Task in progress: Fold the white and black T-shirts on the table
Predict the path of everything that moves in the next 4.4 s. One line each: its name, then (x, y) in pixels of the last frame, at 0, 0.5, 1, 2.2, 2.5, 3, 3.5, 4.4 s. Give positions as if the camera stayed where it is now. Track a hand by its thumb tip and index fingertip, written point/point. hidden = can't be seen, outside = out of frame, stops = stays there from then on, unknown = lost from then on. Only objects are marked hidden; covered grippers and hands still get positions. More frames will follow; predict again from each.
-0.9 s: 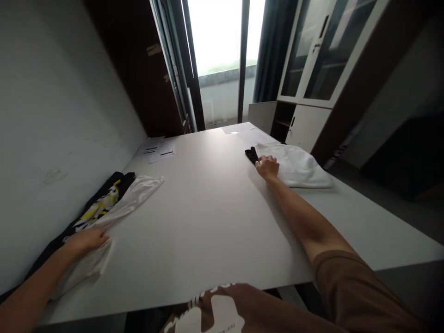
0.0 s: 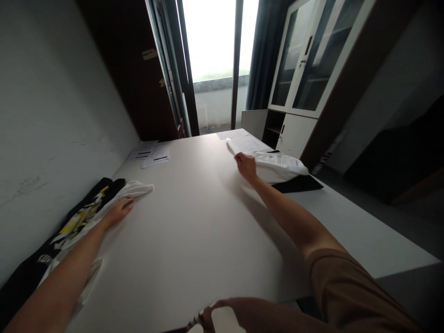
white T-shirt: (97, 227) (86, 242) (86, 242) hidden hidden hidden hidden hidden
white T-shirt: (272, 166) (177, 233) (179, 223) (93, 228) (67, 252) stops
black T-shirt with pink lettering: (298, 184) (298, 184) (298, 184) (268, 165) (187, 213) (187, 220) (181, 209) (113, 230)
left hand: (133, 204)/(134, 201) (177, 197)/(179, 192) (220, 199)/(218, 190) (108, 239)/(100, 250) (144, 206)/(144, 205) (217, 199)/(218, 190) (215, 187)/(215, 180) (149, 235)/(149, 242)
right hand: (237, 159)/(235, 161) (195, 236)/(192, 237) (237, 171)/(235, 175) (233, 158)/(232, 158) (196, 234)/(192, 234) (220, 180)/(219, 186) (230, 175)/(228, 181) (221, 185)/(222, 191)

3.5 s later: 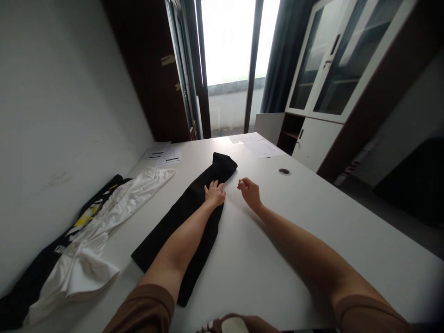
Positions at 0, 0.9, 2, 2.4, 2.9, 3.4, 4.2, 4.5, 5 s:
black T-shirt with pink lettering: (189, 211) (124, 226) (107, 243) stops
left hand: (224, 191)/(224, 185) (156, 235)/(155, 241) (198, 204)/(198, 196) (206, 215)/(203, 199) (204, 221)/(201, 205) unknown
right hand: (240, 181)/(238, 186) (230, 190)/(231, 196) (218, 198)/(216, 193) (213, 211)/(211, 196) (209, 222)/(207, 204) (209, 223)/(206, 206) unknown

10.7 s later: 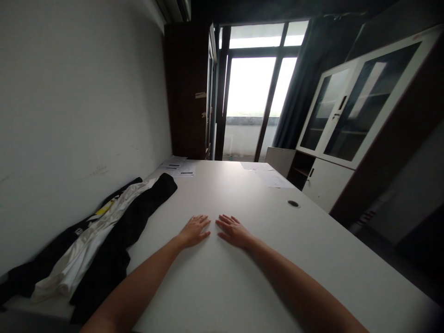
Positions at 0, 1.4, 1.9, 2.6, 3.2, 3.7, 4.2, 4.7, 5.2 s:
black T-shirt with pink lettering: (118, 238) (118, 238) (118, 238) (118, 238) (118, 238) (118, 238) (120, 235) (123, 232) (127, 232)

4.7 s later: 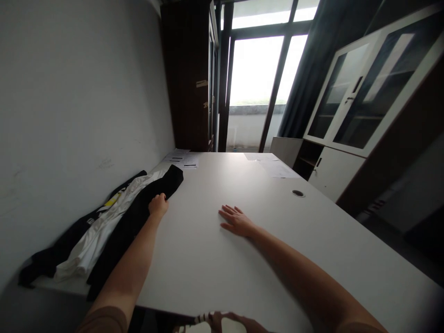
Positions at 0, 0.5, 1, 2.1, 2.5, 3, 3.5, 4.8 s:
black T-shirt with pink lettering: (132, 223) (135, 222) (170, 227) (189, 232) (202, 226) (203, 226) (225, 217) (228, 225)
left hand: (166, 202)/(166, 199) (175, 200)/(175, 199) (217, 222)/(217, 222) (207, 204)/(212, 201) (230, 250)/(238, 244) (234, 265)/(239, 251) (215, 234)/(214, 225) (199, 204)/(201, 196)

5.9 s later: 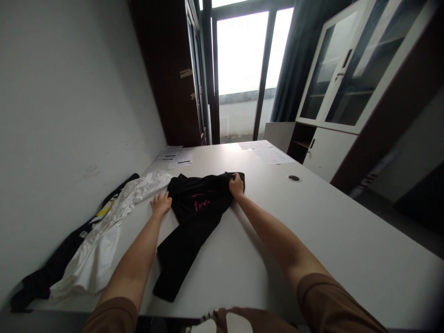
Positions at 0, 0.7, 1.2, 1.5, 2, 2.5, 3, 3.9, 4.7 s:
black T-shirt with pink lettering: (199, 208) (208, 207) (209, 210) (210, 211) (220, 226) (221, 228) (220, 229) (217, 233) (218, 227)
left hand: (169, 198)/(167, 193) (208, 215)/(211, 215) (219, 243)/(216, 244) (234, 268)/(228, 249) (260, 287)/(267, 282) (219, 273)/(208, 277) (222, 252)/(215, 250) (198, 185)/(201, 184) (199, 182)/(197, 178)
right hand: (232, 178)/(231, 177) (250, 178)/(248, 176) (238, 187)/(238, 187) (238, 188)/(238, 187) (249, 182)/(249, 184) (251, 185)/(253, 188) (255, 188)/(256, 186) (239, 186)/(238, 186) (228, 180)/(230, 175)

